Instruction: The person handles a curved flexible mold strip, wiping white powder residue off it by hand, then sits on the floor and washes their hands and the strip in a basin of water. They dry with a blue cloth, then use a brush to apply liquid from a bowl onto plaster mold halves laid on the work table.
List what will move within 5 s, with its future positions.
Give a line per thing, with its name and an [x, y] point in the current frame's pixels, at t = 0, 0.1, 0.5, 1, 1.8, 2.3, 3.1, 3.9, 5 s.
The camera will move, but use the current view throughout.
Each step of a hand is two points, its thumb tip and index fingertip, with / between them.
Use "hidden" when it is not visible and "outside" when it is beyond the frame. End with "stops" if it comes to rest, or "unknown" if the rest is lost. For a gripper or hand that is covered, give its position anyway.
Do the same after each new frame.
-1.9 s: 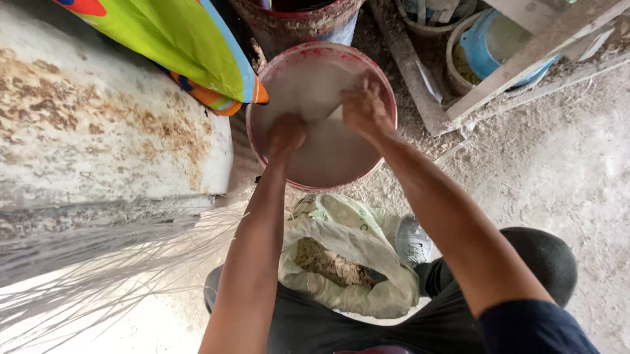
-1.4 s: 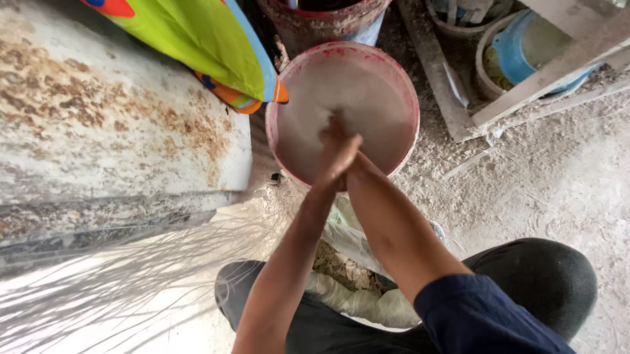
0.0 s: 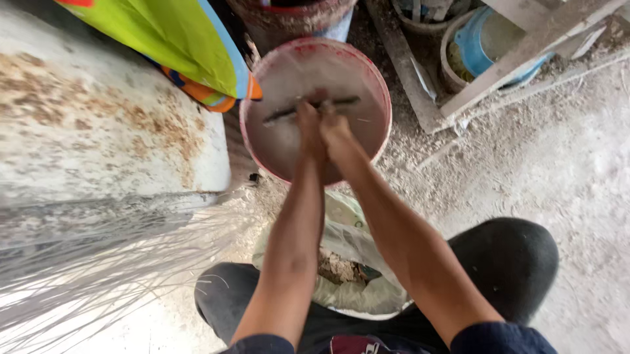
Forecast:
curved white flexible strip: [310, 106] [310, 106] [310, 106] hidden hidden hidden hidden [326, 134] [332, 134]
left hand: [319, 80]/[315, 85] [314, 81]/[311, 85] [327, 89]/[307, 78] [299, 106]/[312, 80] [339, 123]/[341, 102] [337, 130]/[339, 107] [336, 126]/[339, 98] [309, 83]/[319, 101] [311, 77]/[323, 93]
right hand: [307, 100]/[317, 114] [298, 117]/[312, 128] [293, 112]/[310, 117] [289, 101]/[324, 81] [301, 81]/[307, 81] [300, 83]/[303, 92] [307, 63]/[308, 85] [300, 87]/[311, 74] [303, 80]/[300, 93]

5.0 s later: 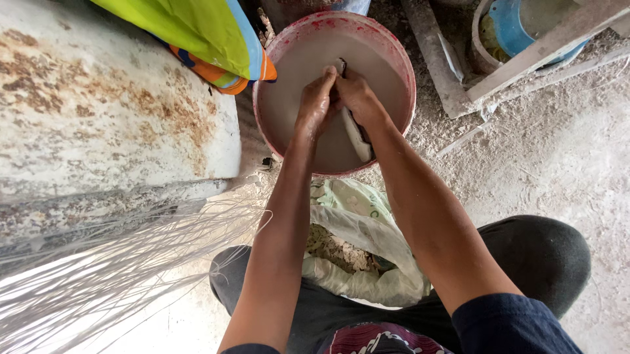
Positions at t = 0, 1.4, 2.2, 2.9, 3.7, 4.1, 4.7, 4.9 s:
curved white flexible strip: [349, 120] hidden [318, 77] outside hidden hidden hidden hidden
left hand: [328, 57]/[341, 74] [382, 125]/[362, 115] [369, 106]/[367, 113] [334, 126]/[336, 133] [361, 152]/[366, 149] [388, 200]/[382, 194] [469, 258]/[419, 218] [477, 231]/[455, 256]
right hand: [320, 60]/[316, 74] [319, 35]/[327, 44] [331, 12]/[346, 21] [359, 42]/[366, 30] outside [616, 24]/[622, 18] outside outside

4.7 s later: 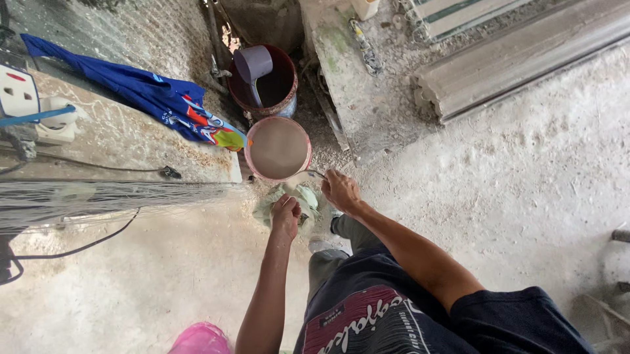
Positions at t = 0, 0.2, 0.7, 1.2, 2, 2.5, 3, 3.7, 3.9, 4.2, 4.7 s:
curved white flexible strip: [313, 173] [309, 175] outside outside outside stops
blue cloth with colorful print: [148, 96] [148, 96] [148, 96] [148, 96] [136, 90] [132, 77] [154, 90] [195, 86] [189, 95] [209, 80] [209, 79]
left hand: [295, 192]/[289, 186] [295, 186]/[293, 192] [297, 129]/[296, 128] [302, 94]/[296, 97] [193, 110]/[178, 118] [264, 156]/[268, 161] [212, 152]/[211, 150] [199, 82]/[194, 84] [162, 72]/[179, 66] [202, 72]/[204, 72] [207, 74]/[199, 73]
right hand: [320, 179]/[325, 177] [330, 178]/[334, 178] [417, 23]/[412, 31] outside [310, 123]/[308, 120] [151, 100]/[161, 82] [216, 129]/[237, 126] [192, 41]/[153, 56] [200, 90]/[182, 53] [208, 83]/[204, 55] [217, 26]/[185, 53]

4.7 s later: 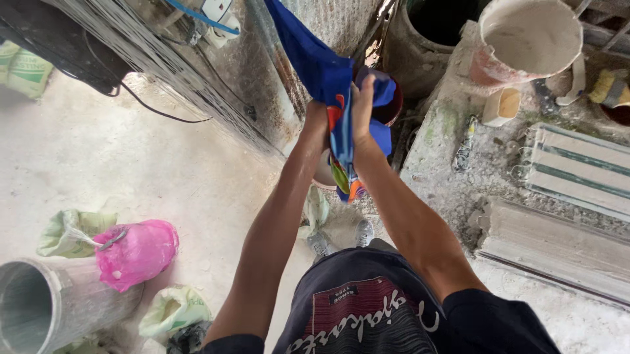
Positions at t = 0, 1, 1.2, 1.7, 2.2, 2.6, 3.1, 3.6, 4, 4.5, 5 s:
blue cloth with colorful print: [335, 98] [349, 134] [347, 147] [321, 108] [328, 101] [311, 111] [307, 120] [310, 143] [303, 117] [303, 95] [305, 94]
left hand: [336, 89]/[332, 81] [378, 161]/[379, 150] [369, 124]/[365, 118] [317, 90]/[328, 89] [326, 102]/[332, 98] [336, 132]/[335, 129] [347, 169]/[324, 144] [300, 140]/[294, 147] [323, 145]/[310, 141] [325, 159]/[315, 139] [325, 150]/[319, 132]
right hand: [372, 69]/[335, 65] [334, 4]/outside [332, 84]/[314, 92] [341, 97]/[312, 102] [346, 101]/[332, 111] [327, 130]/[345, 112] [333, 163]/[321, 148] [311, 200]/[302, 189] [282, 149]/[292, 149] [307, 113]/[312, 127] [322, 115]/[314, 117]

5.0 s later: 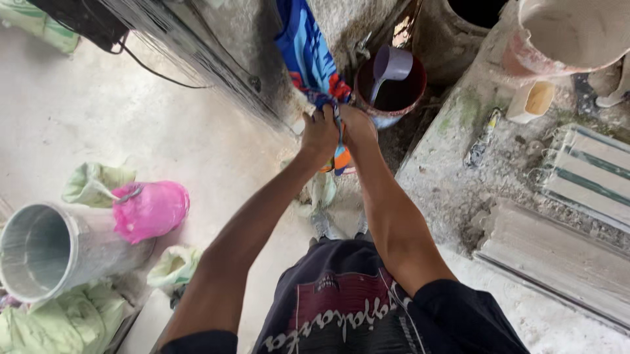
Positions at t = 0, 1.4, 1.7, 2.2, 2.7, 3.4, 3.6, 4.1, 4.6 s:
blue cloth with colorful print: [315, 69] [331, 78] [312, 68] [317, 86] [332, 92] [308, 71] [320, 67] [312, 59] [312, 56]
left hand: [333, 131]/[329, 111] [342, 147]/[345, 140] [339, 137]/[336, 122] [299, 114]/[294, 99] [335, 99]/[365, 100] [325, 82]/[344, 78] [334, 88]/[352, 83] [326, 68]/[348, 62] [333, 65]/[354, 60]
right hand: [331, 93]/[324, 94] [359, 68]/[343, 73] [318, 98]/[324, 103] [352, 149]/[349, 169] outside [365, 72]/[376, 59] [355, 78]/[354, 54] [346, 115]/[340, 98] [318, 97]/[356, 67]

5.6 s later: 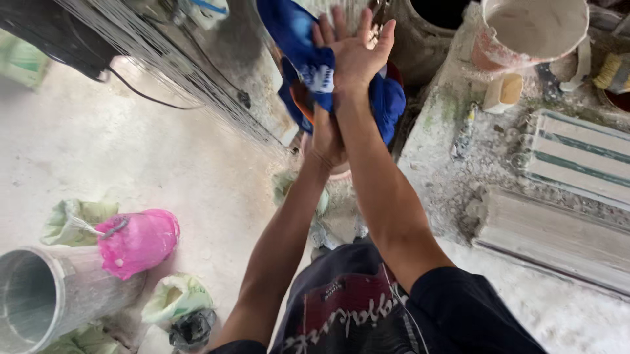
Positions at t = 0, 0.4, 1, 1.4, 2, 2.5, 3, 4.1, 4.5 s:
blue cloth with colorful print: [315, 69] [317, 93] [313, 110] [299, 101] [308, 82] [289, 78] stops
left hand: [322, 85]/[360, 82] [309, 112]/[337, 107] [299, 146]/[293, 145] [331, 128]/[328, 119] [316, 329]/[338, 333] outside outside outside outside
right hand: [393, 30]/[359, 5] [353, 41]/[356, 36] [337, 132]/[323, 132] [286, 129]/[324, 92] [320, 127]/[340, 101] [366, 227]/[368, 218] [420, 266]/[422, 261] [548, 276]/[547, 266] [620, 221]/[611, 218]

